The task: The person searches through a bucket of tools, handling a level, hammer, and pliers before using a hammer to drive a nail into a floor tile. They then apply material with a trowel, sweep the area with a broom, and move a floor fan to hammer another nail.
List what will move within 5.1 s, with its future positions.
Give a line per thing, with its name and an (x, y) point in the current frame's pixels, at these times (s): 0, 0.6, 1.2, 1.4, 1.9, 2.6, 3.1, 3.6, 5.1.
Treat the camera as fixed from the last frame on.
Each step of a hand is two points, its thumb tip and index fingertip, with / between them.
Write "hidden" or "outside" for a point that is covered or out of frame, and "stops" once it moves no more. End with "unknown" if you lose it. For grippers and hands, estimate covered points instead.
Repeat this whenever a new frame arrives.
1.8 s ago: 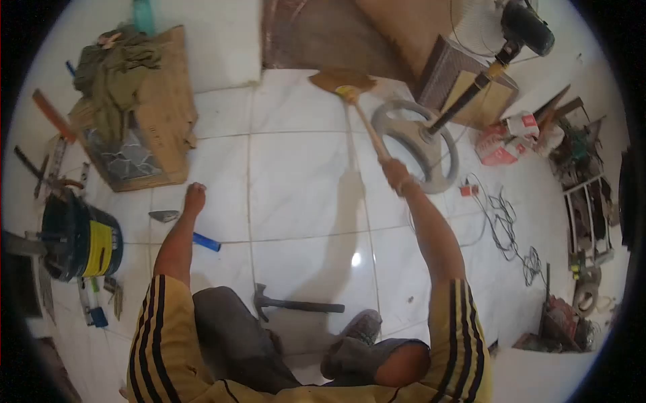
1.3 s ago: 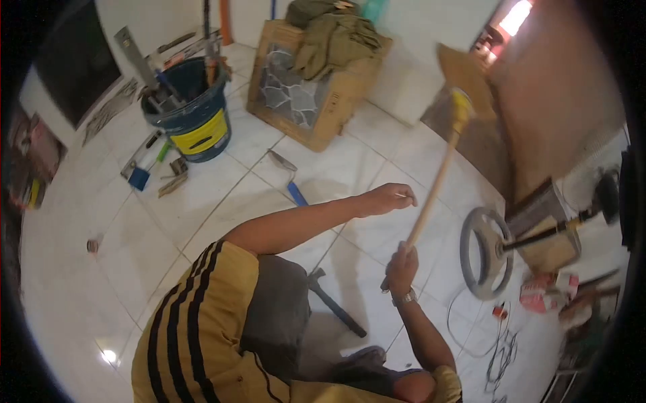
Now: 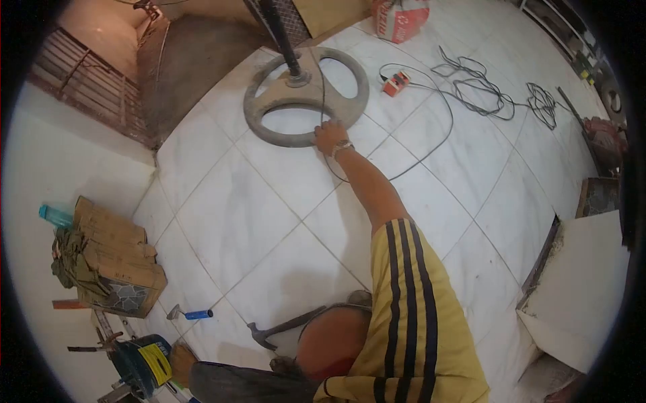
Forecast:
pedestal fan with round gray base: (294, 66) (299, 65) (355, 86) (388, 101) (458, 150) (505, 192) (509, 192) (521, 186) (568, 226)
left hand: (191, 365)/(193, 368) (189, 315)/(191, 317) (166, 262)/(168, 263) (164, 270)/(167, 272) (160, 294)/(164, 297) (156, 262)/(151, 257) (162, 264)/(165, 264) (161, 274)/(160, 271) (176, 266)/(170, 259)
right hand: (316, 140)/(320, 132) (329, 142)/(335, 130) (386, 182)/(390, 170) (411, 201)/(415, 189) (459, 243)/(464, 231) (418, 244)/(435, 228) (428, 254)/(442, 240) (452, 243)/(463, 231) (488, 283)/(496, 277)

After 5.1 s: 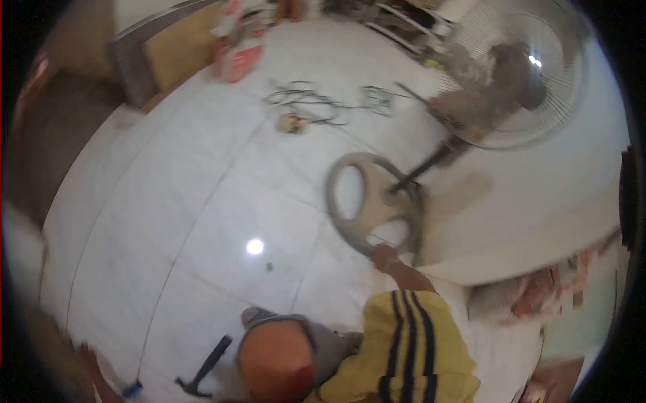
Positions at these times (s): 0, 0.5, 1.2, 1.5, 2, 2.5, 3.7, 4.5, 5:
pedestal fan with round gray base: (416, 174) (404, 181) stops
claw hammer with dark handle: (207, 367) (207, 367) (207, 367) (204, 373) (224, 324) (211, 262) (194, 264) (191, 258) (196, 264)
left hand: (90, 344)/(82, 338) (91, 365)/(92, 365) (68, 350)/(68, 351) (64, 355)/(61, 349) (153, 276)/(153, 273) (167, 261)/(167, 260) stops
right hand: (372, 259)/(377, 251) (371, 256)/(377, 251) (203, 351)/(192, 344) (207, 368)/(199, 366) (229, 334)/(240, 324) (209, 273)/(227, 279) (189, 269)/(205, 279) (187, 270)/(206, 278) (190, 270)/(211, 277)

